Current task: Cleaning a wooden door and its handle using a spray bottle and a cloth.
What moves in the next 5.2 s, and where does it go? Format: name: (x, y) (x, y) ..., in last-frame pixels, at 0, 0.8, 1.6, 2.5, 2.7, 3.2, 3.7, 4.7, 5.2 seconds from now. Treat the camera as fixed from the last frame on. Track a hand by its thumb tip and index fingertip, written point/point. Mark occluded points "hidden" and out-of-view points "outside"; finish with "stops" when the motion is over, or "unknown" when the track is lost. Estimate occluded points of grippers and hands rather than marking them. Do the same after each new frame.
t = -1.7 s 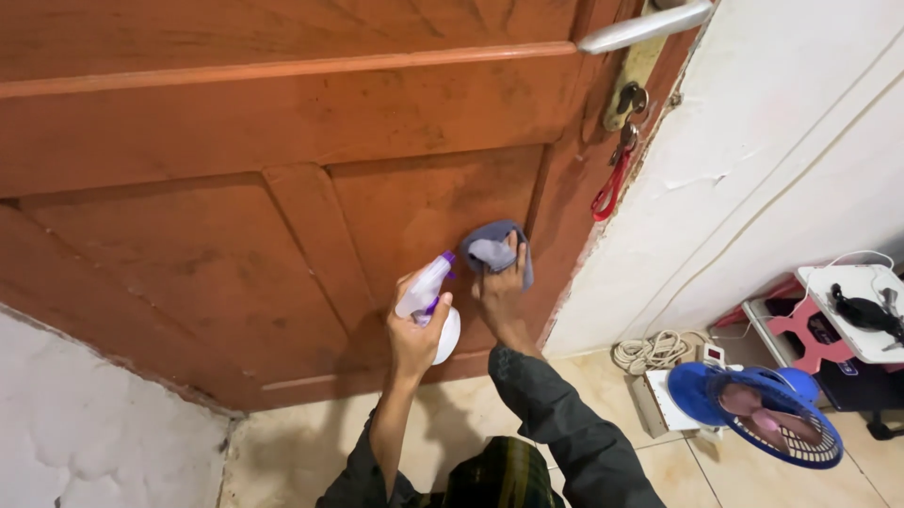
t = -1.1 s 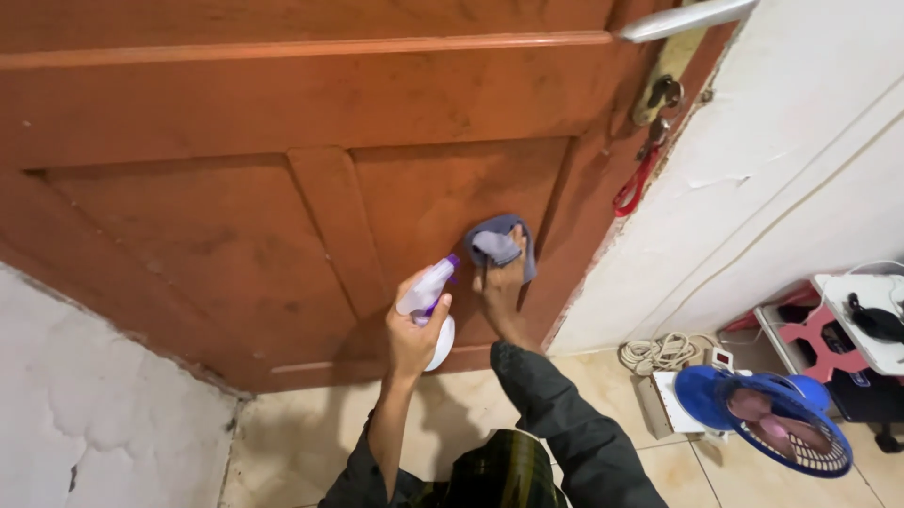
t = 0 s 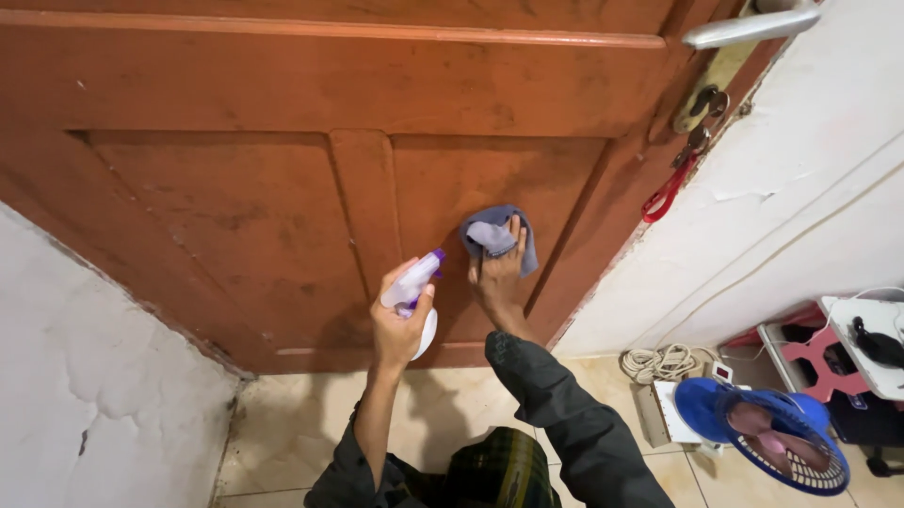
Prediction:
spray bottle with purple nozzle: (417, 302) (399, 299) (372, 299) (368, 304) (364, 302) (331, 296) (332, 301) (350, 308) (409, 364)
gray-purple cloth: (497, 234) (456, 208) (429, 218) (406, 194) (403, 146) (384, 156) (390, 240) (417, 250) (462, 308)
left hand: (431, 288)/(415, 261) (412, 285)/(397, 264) (384, 284)/(370, 265) (379, 287)/(365, 269) (376, 284)/(363, 266) (342, 279)/(325, 262) (342, 283)/(325, 267) (361, 293)/(344, 273) (415, 336)/(408, 311)
right hand: (478, 247)/(488, 222) (433, 230)/(439, 200) (411, 237)/(411, 208) (392, 209)/(387, 186) (390, 169)/(389, 154) (373, 171)/(357, 151) (377, 256)/(370, 238) (408, 272)/(400, 253) (475, 291)/(475, 264)

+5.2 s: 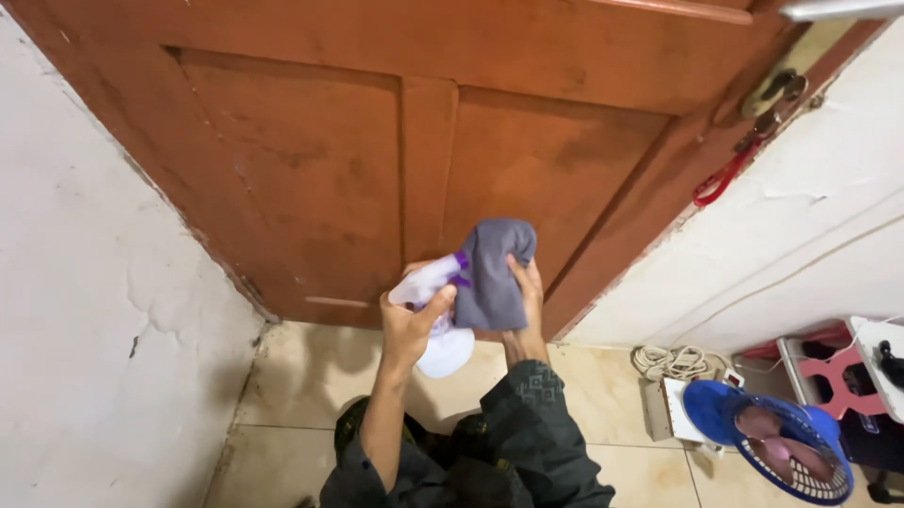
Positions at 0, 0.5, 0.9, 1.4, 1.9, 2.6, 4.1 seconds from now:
spray bottle with purple nozzle: (441, 316) (461, 349) (452, 329) (484, 343) (477, 348) (460, 343) (433, 88)
gray-purple cloth: (494, 272) (464, 277) (431, 272) (449, 287) (461, 291) (440, 293) (366, 71)
left hand: (450, 289)/(445, 266) (462, 309)/(468, 297) (451, 299)/(455, 283) (452, 297)/(453, 274) (457, 311)/(450, 267) (443, 305)/(449, 295) (394, 92)/(367, 49)
right hand: (510, 257)/(512, 231) (476, 285)/(487, 262) (445, 342)/(472, 279) (476, 326)/(491, 290) (460, 335)/(465, 314) (444, 330)/(447, 315) (401, 58)/(396, 29)

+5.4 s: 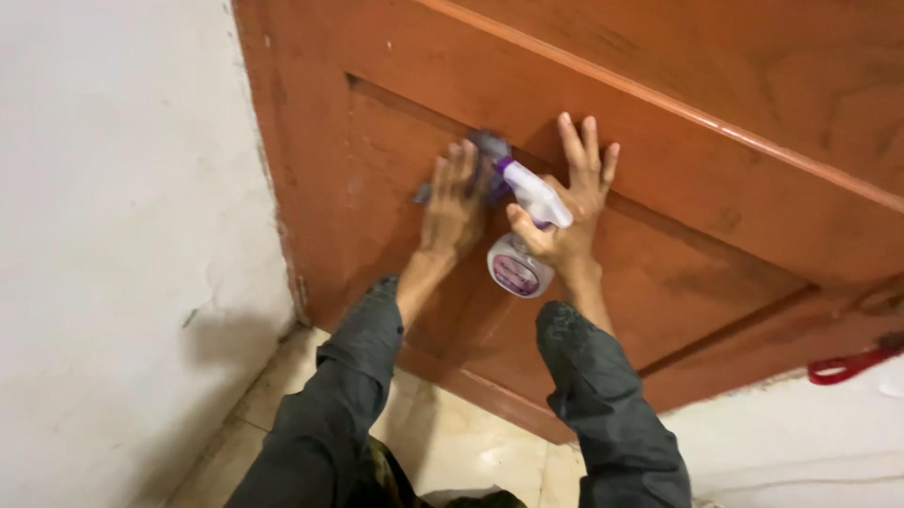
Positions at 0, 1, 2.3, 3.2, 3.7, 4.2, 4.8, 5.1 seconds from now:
spray bottle with purple nozzle: (527, 230) (460, 201) (434, 205) (419, 223) (412, 241) (396, 294) (402, 333) (406, 347)
gray-purple cloth: (473, 164) (354, 95) (351, 182) (360, 196) (369, 244) (365, 279) (371, 294) (374, 327)
left hand: (487, 196)/(495, 162) (379, 121)/(342, 85) (358, 206)/(350, 173) (360, 220)/(358, 188) (371, 260)/(368, 235) (368, 295)/(364, 272) (370, 312)/(368, 287) (379, 336)/(372, 313)
right hand: (511, 204)/(519, 179) (444, 176)/(449, 159) (417, 180)/(416, 162) (403, 206)/(411, 189) (401, 232)/(409, 215) (387, 283)/(398, 279) (393, 324)/(406, 321) (397, 334)/(407, 327)

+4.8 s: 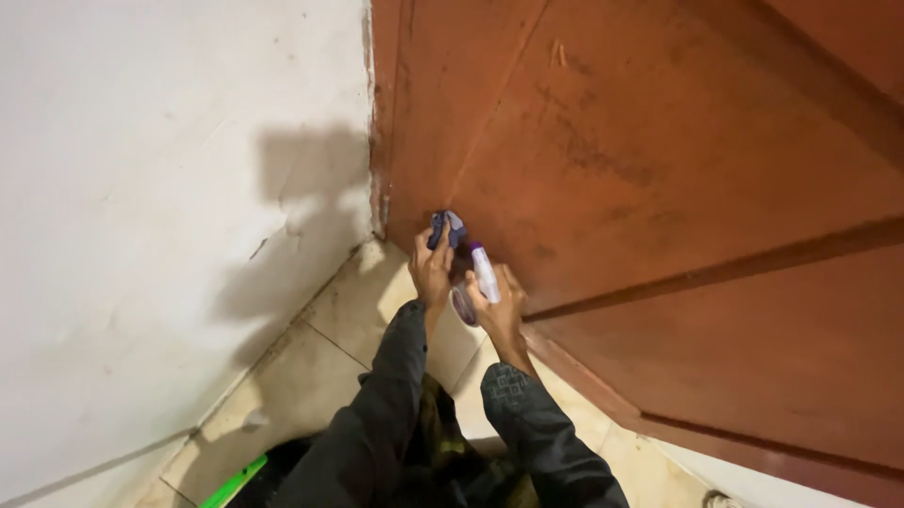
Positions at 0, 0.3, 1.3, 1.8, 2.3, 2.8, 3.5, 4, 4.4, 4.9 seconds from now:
spray bottle with purple nozzle: (476, 285) (477, 300) (508, 350) (528, 422) (511, 434) (491, 359) (562, 173) (563, 165) stops
gray-purple cloth: (448, 230) (443, 264) (491, 320) (508, 345) (511, 360) (459, 275) outside outside outside outside
left hand: (443, 249)/(446, 222) (447, 274)/(444, 248) (493, 327)/(493, 317) (499, 337)/(512, 332) (496, 375)/(507, 359) (452, 281)/(458, 261) (491, 30)/outside (491, 14)/outside (480, 36)/outside outside
right hand: (469, 273)/(483, 272) (470, 283)/(483, 278) (508, 335)/(519, 328) (536, 394)/(534, 380) (508, 399)/(511, 389) (486, 330)/(488, 303) (560, 120)/(572, 93) (563, 112)/(576, 83) (569, 108)/(575, 79) (560, 118)/(565, 91)

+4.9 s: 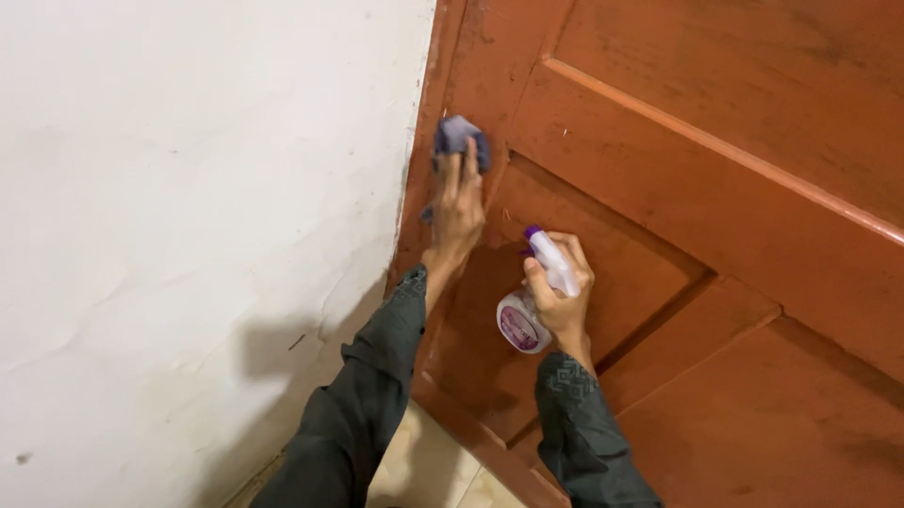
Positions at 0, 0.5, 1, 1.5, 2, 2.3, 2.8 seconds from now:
spray bottle with purple nozzle: (537, 291) (532, 293) (529, 295) (531, 293) (531, 297) (529, 298) (520, 308)
gray-purple cloth: (458, 150) (450, 148) (451, 144) (464, 193) (455, 207) (452, 226) (452, 250)
left hand: (483, 179)/(479, 142) (461, 189)/(463, 140) (460, 185)/(464, 132) (466, 228)/(471, 183) (465, 241)/(473, 200) (457, 256)/(454, 215) (464, 285)/(469, 240)
right hand: (529, 258)/(531, 241) (524, 261)/(527, 245) (521, 264)/(524, 246) (524, 262)/(527, 248) (524, 265)/(527, 248) (521, 267)/(524, 250) (510, 274)/(514, 255)

